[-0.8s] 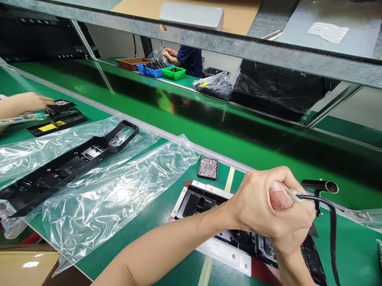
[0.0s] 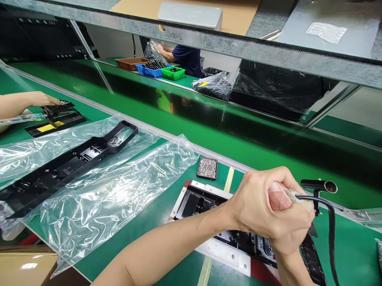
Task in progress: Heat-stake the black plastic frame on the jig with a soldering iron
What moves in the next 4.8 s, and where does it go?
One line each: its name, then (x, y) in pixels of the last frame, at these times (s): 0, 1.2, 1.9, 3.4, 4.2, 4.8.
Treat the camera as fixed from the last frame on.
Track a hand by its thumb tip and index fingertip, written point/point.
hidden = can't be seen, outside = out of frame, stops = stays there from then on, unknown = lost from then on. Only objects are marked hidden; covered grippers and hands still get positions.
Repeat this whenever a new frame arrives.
soldering iron with yellow handle: (288, 196) (287, 197) (288, 198) (262, 212) (252, 212) (250, 212)
black plastic frame: (246, 240) (246, 240) (246, 240) (246, 240) (237, 227) (235, 227)
left hand: (310, 216)/(297, 201) (311, 216)/(297, 201) (312, 220)/(297, 204) (227, 183)/(230, 181) (209, 214)/(205, 208) (210, 216)/(205, 209)
right hand: (267, 184)/(273, 210) (264, 182)/(271, 210) (272, 183)/(274, 213) (266, 185)/(278, 219) (268, 185)/(282, 218) (268, 186)/(282, 219)

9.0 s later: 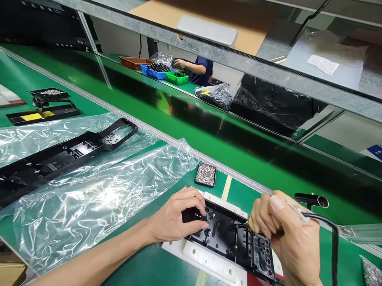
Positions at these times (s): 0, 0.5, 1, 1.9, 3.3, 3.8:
soldering iron with yellow handle: (254, 224) (277, 227) (266, 223) (255, 223) (295, 240) (281, 245)
black plastic frame: (238, 239) (240, 240) (240, 238) (236, 237) (245, 242) (245, 241)
right hand: (272, 198)/(282, 228) (314, 199)/(319, 235) (298, 194)/(300, 228) (282, 197)/(284, 232) (344, 220)/(343, 257) (333, 227)/(332, 267)

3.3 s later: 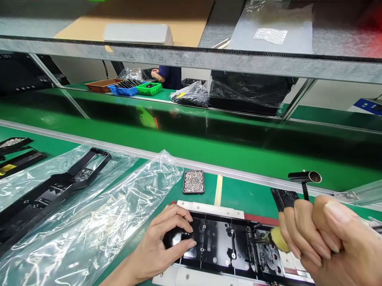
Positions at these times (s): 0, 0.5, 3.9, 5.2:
soldering iron with yellow handle: (281, 238) (268, 249) (233, 260) (244, 262)
black plastic frame: (240, 247) (238, 247) (216, 250) (226, 250)
right hand: (324, 202)/(334, 247) (314, 215)/(323, 263) (263, 231)/(280, 278) (297, 249)/outside

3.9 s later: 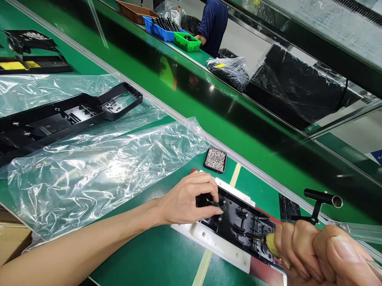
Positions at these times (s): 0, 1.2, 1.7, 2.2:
soldering iron with yellow handle: (274, 244) (295, 251) (330, 256) (366, 261)
black plastic frame: (246, 228) (254, 232) (259, 235) (262, 235)
left hand: (223, 211)/(217, 204) (221, 211)/(216, 205) (221, 210)/(219, 212) (221, 208)/(217, 212)
right hand: (333, 237)/(331, 277) outside unknown

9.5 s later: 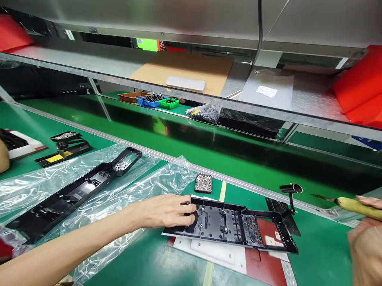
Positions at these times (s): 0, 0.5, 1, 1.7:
soldering iron with yellow handle: hidden hidden (270, 216) (245, 220)
black plastic frame: (232, 225) (238, 231) (238, 232) (234, 231)
left hand: (186, 214)/(190, 218) (194, 214)/(199, 218) (197, 218)/(200, 221) (195, 219)/(197, 223)

